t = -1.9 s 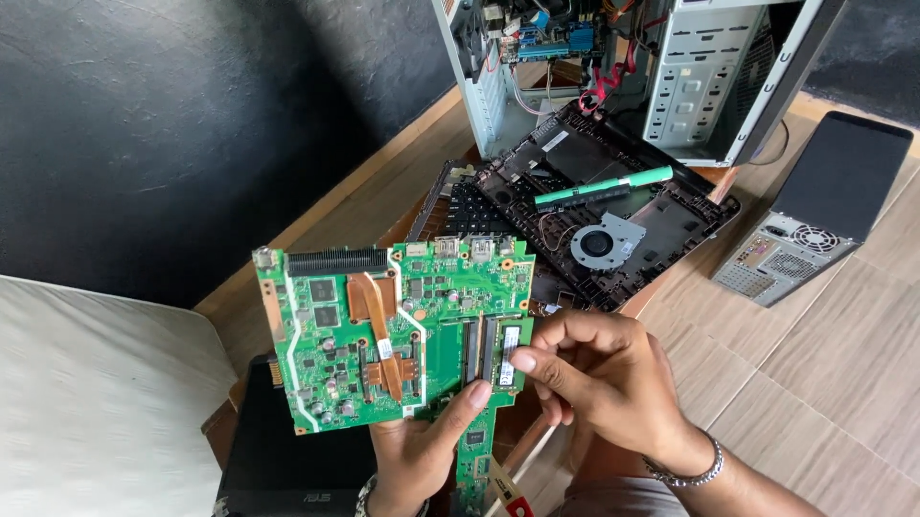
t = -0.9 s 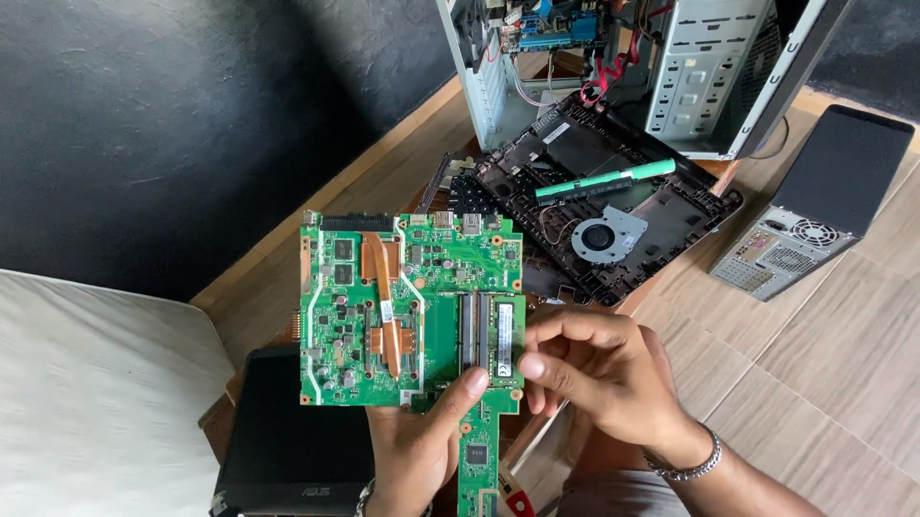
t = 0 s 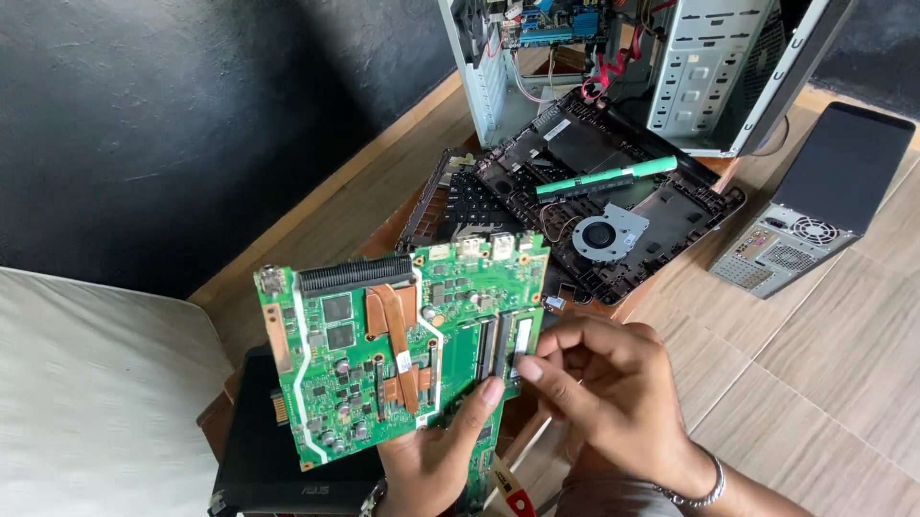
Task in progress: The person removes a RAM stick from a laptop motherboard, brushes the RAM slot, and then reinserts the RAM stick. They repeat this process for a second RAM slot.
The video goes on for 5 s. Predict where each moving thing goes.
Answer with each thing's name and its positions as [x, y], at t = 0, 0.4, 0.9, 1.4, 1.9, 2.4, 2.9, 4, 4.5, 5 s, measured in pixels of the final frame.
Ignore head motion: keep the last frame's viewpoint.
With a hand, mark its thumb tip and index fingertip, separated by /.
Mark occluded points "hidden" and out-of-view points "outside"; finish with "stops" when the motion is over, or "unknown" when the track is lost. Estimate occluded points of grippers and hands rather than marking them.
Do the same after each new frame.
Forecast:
green laptop motherboard: [414, 352] [425, 322] [453, 314] [462, 311] [443, 315] [444, 313] [402, 330] [394, 327] [423, 316] [423, 328]
green RAM stick: [523, 345] [516, 354] [532, 373] [529, 375] [530, 354] [527, 362] [502, 341] [552, 345] [519, 365] [519, 361]
left hand: [498, 390]/[460, 336] [485, 384]/[427, 314] [497, 394]/[441, 306] [490, 393]/[466, 318] [499, 382]/[464, 315] [490, 379]/[438, 299] [468, 374]/[408, 316] [464, 379]/[387, 320] [469, 378]/[430, 326] [481, 388]/[411, 317]
right hand: [520, 365]/[534, 368] [543, 347]/[534, 340] [553, 335]/[571, 337] [561, 334]/[588, 343] [535, 347]/[551, 352] [541, 343]/[561, 371] [505, 393]/[498, 398] [560, 355]/[559, 366] [535, 362]/[545, 396] [531, 361]/[541, 393]

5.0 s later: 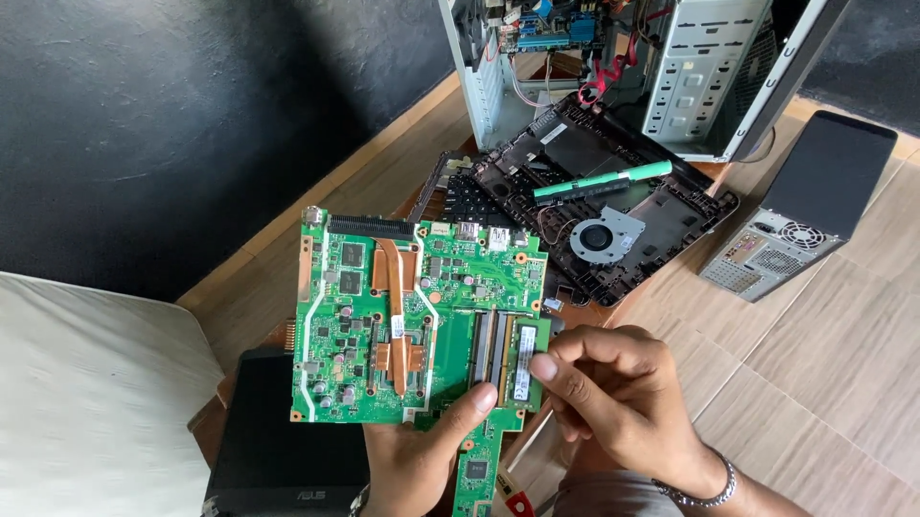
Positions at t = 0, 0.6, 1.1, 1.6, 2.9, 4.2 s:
green laptop motherboard: [425, 330] [429, 334] [431, 337] [426, 343] [414, 328] [404, 350]
green RAM stick: [525, 363] [529, 365] [530, 368] [530, 362] [511, 349] [514, 356]
left hand: [484, 391]/[413, 319] [493, 392]/[424, 316] [492, 399]/[452, 337] [492, 416]/[477, 374] [481, 383]/[441, 331] [485, 391]/[410, 330]
right hand: [537, 364]/[546, 395] [534, 366]/[555, 396] [538, 370]/[578, 404] [539, 359]/[581, 393] [522, 381]/[527, 388] [515, 418]/[502, 410]

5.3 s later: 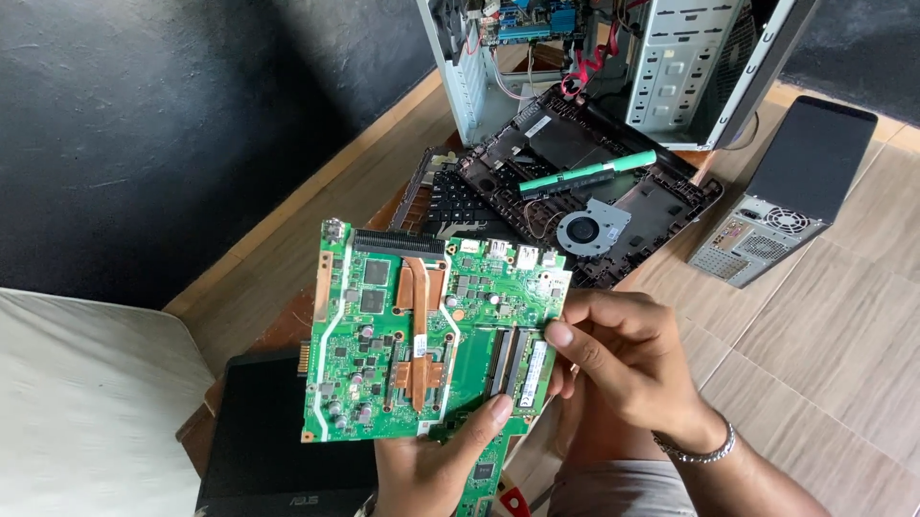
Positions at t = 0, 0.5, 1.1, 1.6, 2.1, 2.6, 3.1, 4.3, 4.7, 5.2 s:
green laptop motherboard: [436, 345] [428, 340] [424, 321] [432, 317] [429, 310] [366, 304] [357, 318] [397, 404] [450, 378] [665, 350]
green RAM stick: [533, 372] [527, 367] [557, 376] [534, 376] hidden hidden hidden hidden hidden hidden
wooden paintbrush with red tip: [506, 487] [506, 487] [506, 487] [506, 487] [506, 487] [506, 487] [565, 377] [502, 444] [557, 433] [557, 440]
left hand: [504, 400]/[426, 317] [498, 397]/[436, 331] [438, 371]/[405, 303] [433, 358]/[464, 339] [454, 368]/[420, 297] [396, 355]/[371, 311] [403, 370]/[402, 398] [437, 425]/[389, 387] [491, 449]/[456, 375] [644, 450]/[667, 407]
right hand: [553, 331]/[556, 355] [583, 321]/[552, 342] [567, 367]/[570, 383] [539, 377]/[546, 392] [501, 339]/[497, 325] [498, 477]/[452, 462] [614, 394]/[643, 363] [518, 460]/[513, 436] [620, 394]/[617, 379] unknown

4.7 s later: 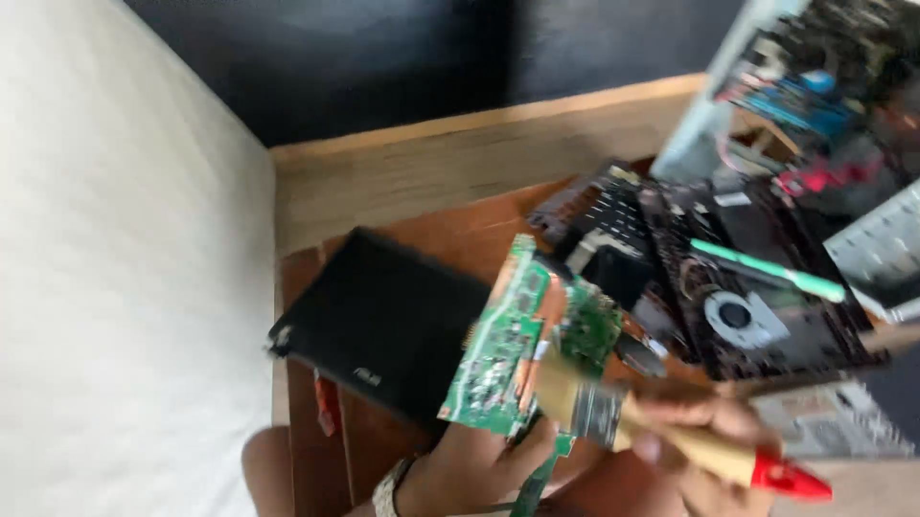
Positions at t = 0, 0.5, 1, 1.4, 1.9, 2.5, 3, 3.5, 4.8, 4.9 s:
green laptop motherboard: [532, 352] [748, 398] [587, 368] [496, 382] [499, 392] [517, 397] [418, 338] [410, 361] [443, 379] [451, 372]
wooden paintbrush with red tip: [668, 434] [690, 449] [715, 467] [646, 463] [713, 361] [677, 407] [649, 369] [593, 471] [600, 386] [600, 387]
left hand: [555, 430]/[537, 352] [698, 483]/[727, 452] [589, 443]/[605, 391] [514, 463]/[516, 409] [477, 429]/[484, 427] [491, 410]/[500, 387] [452, 433]/[417, 421] [450, 425]/[426, 380] [481, 436]/[460, 353] [487, 422]/[434, 331]

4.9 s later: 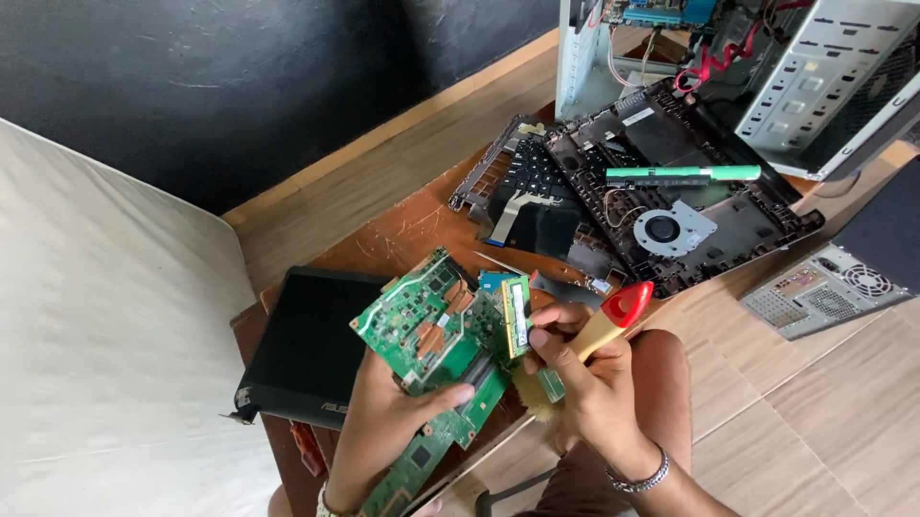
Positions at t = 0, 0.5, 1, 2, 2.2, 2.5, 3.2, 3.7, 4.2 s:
green laptop motherboard: [436, 342] [402, 315] [435, 310] [424, 321] [426, 318] [437, 330] [423, 326] [432, 342] [433, 323]
green RAM stick: [517, 316] [497, 320] [458, 349] [434, 338] [439, 336] [441, 317] [417, 325] [430, 333] [426, 322]
wooden paintbrush with red tip: [582, 346] [575, 342] [501, 304] [493, 349] [492, 363] [498, 331] [514, 346] [504, 330] [471, 393]
left hand: [471, 386]/[419, 305] [433, 355]/[384, 283] [459, 368]/[453, 328] [439, 359]/[432, 341] [436, 361]/[427, 339] [444, 361]/[443, 344] [420, 363]/[420, 346] [433, 367]/[437, 352] [421, 363]/[416, 350]
right hand: [540, 335]/[533, 338] [530, 336]/[513, 334] [462, 335]/[436, 327] [446, 342]/[445, 342] [471, 350]/[452, 362] [477, 327]/[471, 345] [449, 355]/[454, 362] [444, 333]/[455, 342] [468, 388]/[438, 385]

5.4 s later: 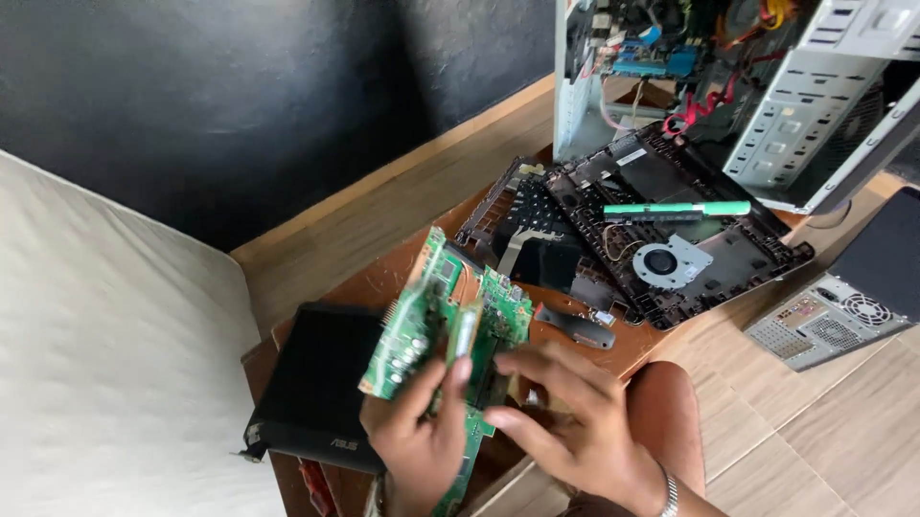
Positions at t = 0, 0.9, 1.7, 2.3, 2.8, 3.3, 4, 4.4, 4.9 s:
green laptop motherboard: [448, 337] [454, 339] [410, 365] [417, 374] [415, 372] [427, 376] [430, 383] [459, 385] [466, 395]
green RAM stick: [464, 335] [552, 387] [528, 406] [537, 415] [532, 409] [520, 408] [521, 405] [537, 439] [534, 472]
left hand: [466, 369]/[457, 357] [444, 377]/[296, 361] [461, 414]/[421, 411] [470, 426]/[391, 379] [469, 422]/[386, 370] [473, 429]/[393, 378] [479, 430]/[389, 380] [492, 446]/[411, 393] [495, 461]/[423, 398]
right hand: [491, 414]/[500, 363] [552, 396]/[551, 439] [532, 428]/[521, 399] [556, 425]/[557, 384] [545, 406]/[540, 428] [529, 405]/[539, 438] [524, 402]/[544, 431] [555, 445]/[526, 389] [558, 474]/[553, 438]

